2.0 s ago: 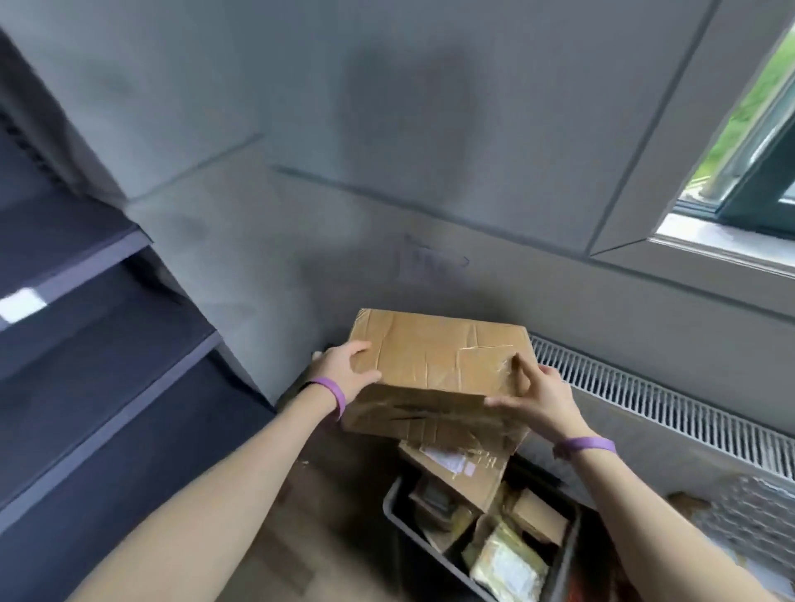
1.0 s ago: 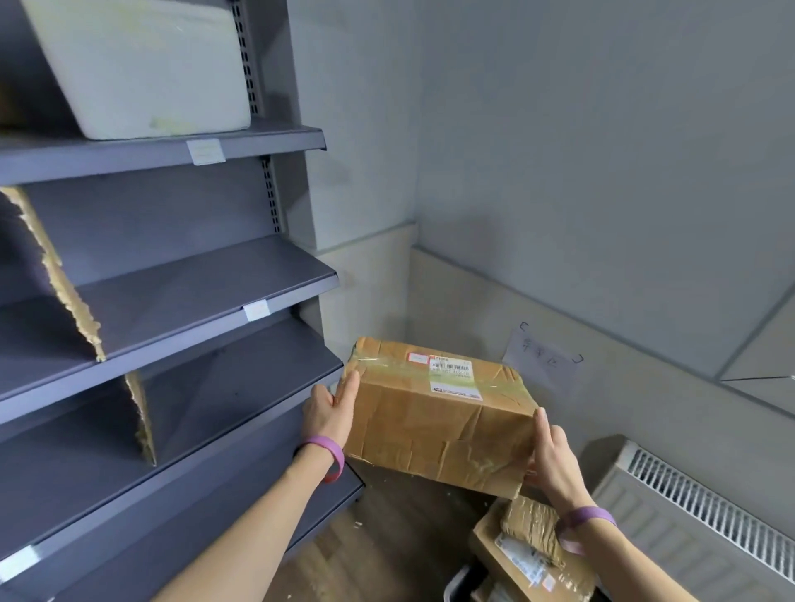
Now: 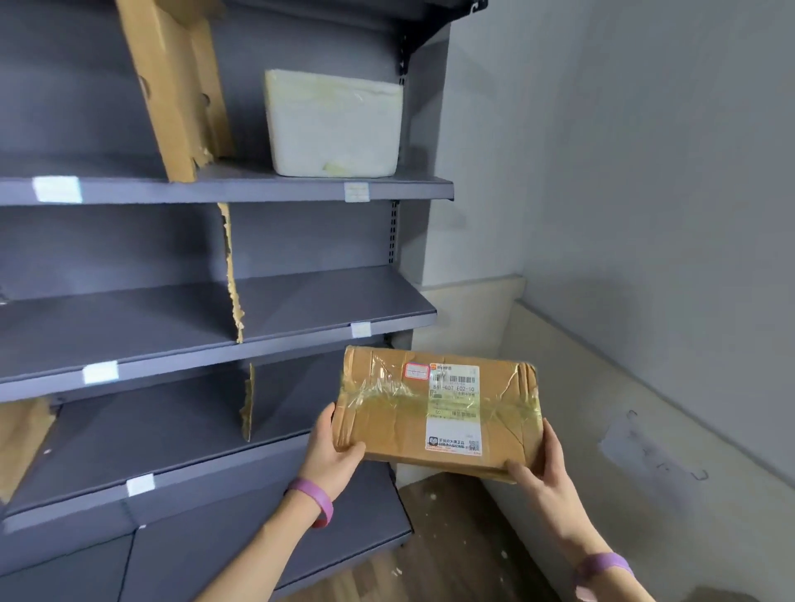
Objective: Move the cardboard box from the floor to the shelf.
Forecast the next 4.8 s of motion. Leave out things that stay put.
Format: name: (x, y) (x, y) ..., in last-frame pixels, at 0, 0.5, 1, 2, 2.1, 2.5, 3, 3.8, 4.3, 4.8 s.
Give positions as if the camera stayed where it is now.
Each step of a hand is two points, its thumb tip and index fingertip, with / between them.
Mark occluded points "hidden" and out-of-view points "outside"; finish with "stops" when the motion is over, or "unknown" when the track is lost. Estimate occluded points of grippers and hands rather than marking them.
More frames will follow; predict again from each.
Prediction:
large taped cardboard box: (440, 411) (265, 435) outside hidden outside outside hidden outside outside outside
left hand: (364, 444)/(342, 406) (200, 527)/(152, 481) outside unknown
right hand: (503, 461)/(534, 417) (344, 467)/(368, 390) (84, 505)/(146, 393) outside outside outside outside outside outside outside

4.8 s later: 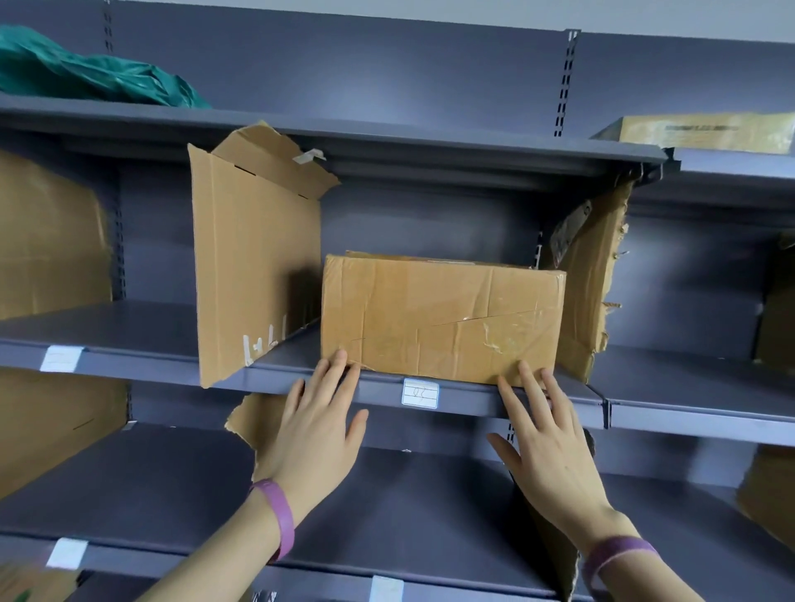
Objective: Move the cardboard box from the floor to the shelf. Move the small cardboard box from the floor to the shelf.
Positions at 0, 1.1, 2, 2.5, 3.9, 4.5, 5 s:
large taped cardboard box: (442, 319) (459, 348) stops
left hand: (360, 411)/(354, 364) outside/(651, 550) unknown
right hand: (494, 439)/(506, 381) outside unknown

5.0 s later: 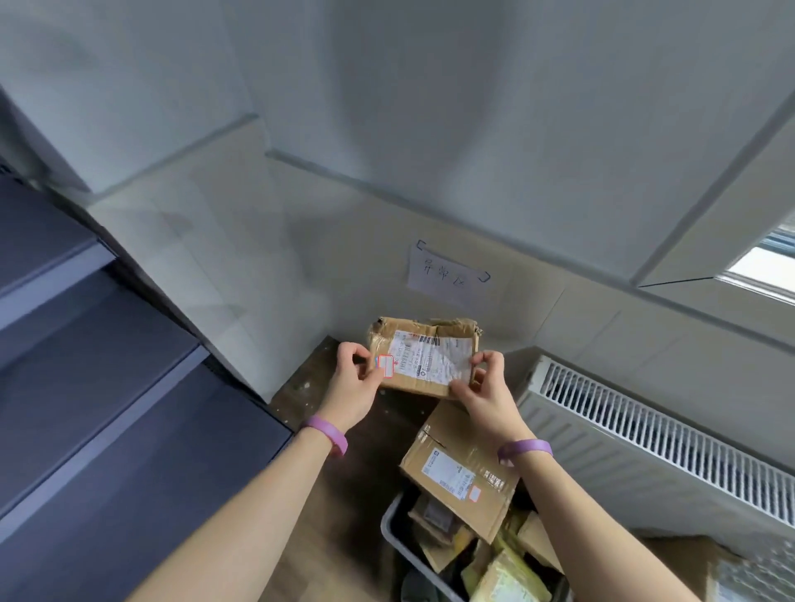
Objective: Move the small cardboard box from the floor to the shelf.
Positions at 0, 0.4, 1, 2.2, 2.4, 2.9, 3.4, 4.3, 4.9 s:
small crumpled cardboard box: (425, 356) (409, 347) (352, 401) outside outside outside hidden outside outside
left hand: (382, 364)/(368, 357) (358, 346)/(350, 331) (301, 354)/(299, 336) outside outside unknown
right hand: (455, 377)/(467, 364) (431, 380)/(457, 334) (356, 377)/(372, 364) outside outside outside unknown

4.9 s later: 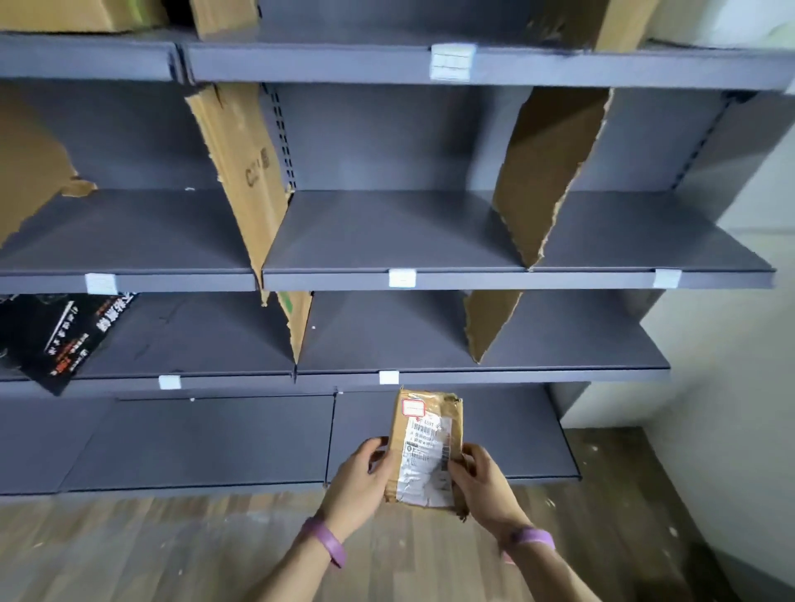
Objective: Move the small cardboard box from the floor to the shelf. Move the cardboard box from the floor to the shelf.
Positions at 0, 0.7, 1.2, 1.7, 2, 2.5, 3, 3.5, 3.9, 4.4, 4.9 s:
small crumpled cardboard box: (426, 451) (645, 525) outside outside outside outside outside outside stops
left hand: (395, 448)/(399, 447) (593, 499)/(587, 510) outside outside outside outside outside outside outside outside outside
right hand: (453, 463)/(449, 457) (657, 556)/(654, 545) outside outside outside outside outside outside outside outside outside

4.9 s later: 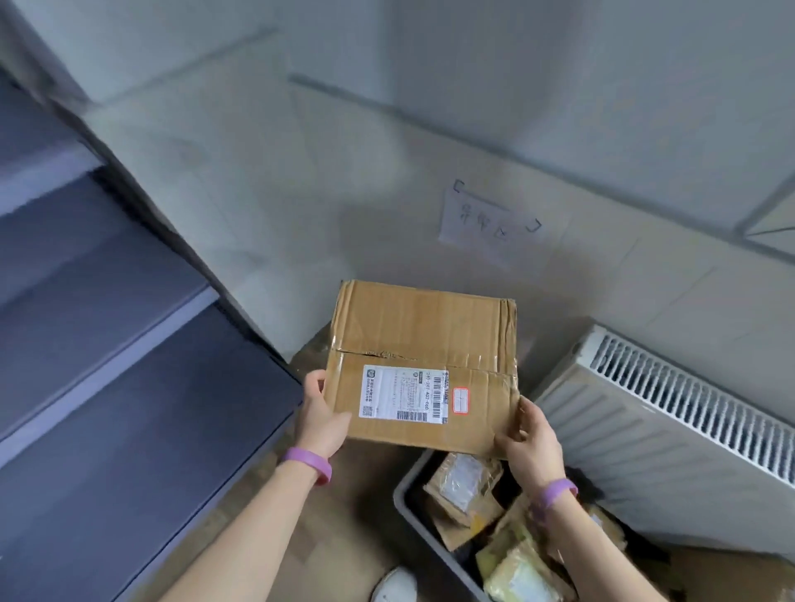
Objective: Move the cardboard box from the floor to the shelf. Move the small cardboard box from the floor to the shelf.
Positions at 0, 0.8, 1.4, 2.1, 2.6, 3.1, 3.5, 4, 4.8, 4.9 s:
medium square cardboard box: (422, 367) outside outside outside outside outside outside outside stops
right hand: (499, 440)/(509, 395) (18, 536)/outside outside outside outside outside outside outside outside/(505, 528) outside/(550, 535)

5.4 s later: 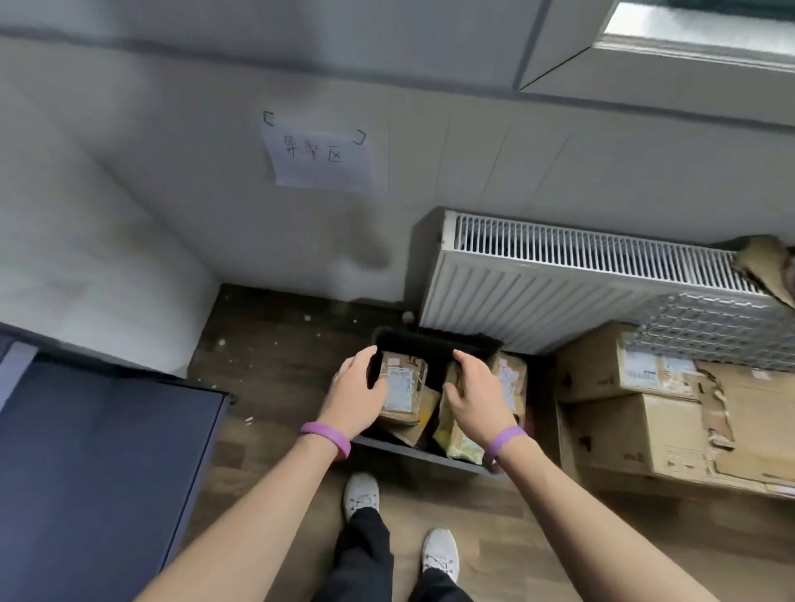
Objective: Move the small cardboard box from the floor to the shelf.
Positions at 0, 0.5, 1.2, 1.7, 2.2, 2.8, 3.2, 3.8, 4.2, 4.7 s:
small flat cardboard box with black print: (400, 387) (401, 381) (408, 384) (361, 281) (294, 78) (179, 10) outside hidden hidden hidden
left hand: (382, 375)/(375, 343) (384, 379)/(383, 360) (387, 397)/(388, 369) (335, 304)/(316, 268) (210, 132)/(172, 51) (50, 105)/outside outside unknown
right hand: (447, 383)/(454, 351) (414, 391)/(421, 371) (415, 413)/(419, 378) (378, 325)/(382, 276) (351, 160)/(323, 66) (277, 110)/outside outside unknown

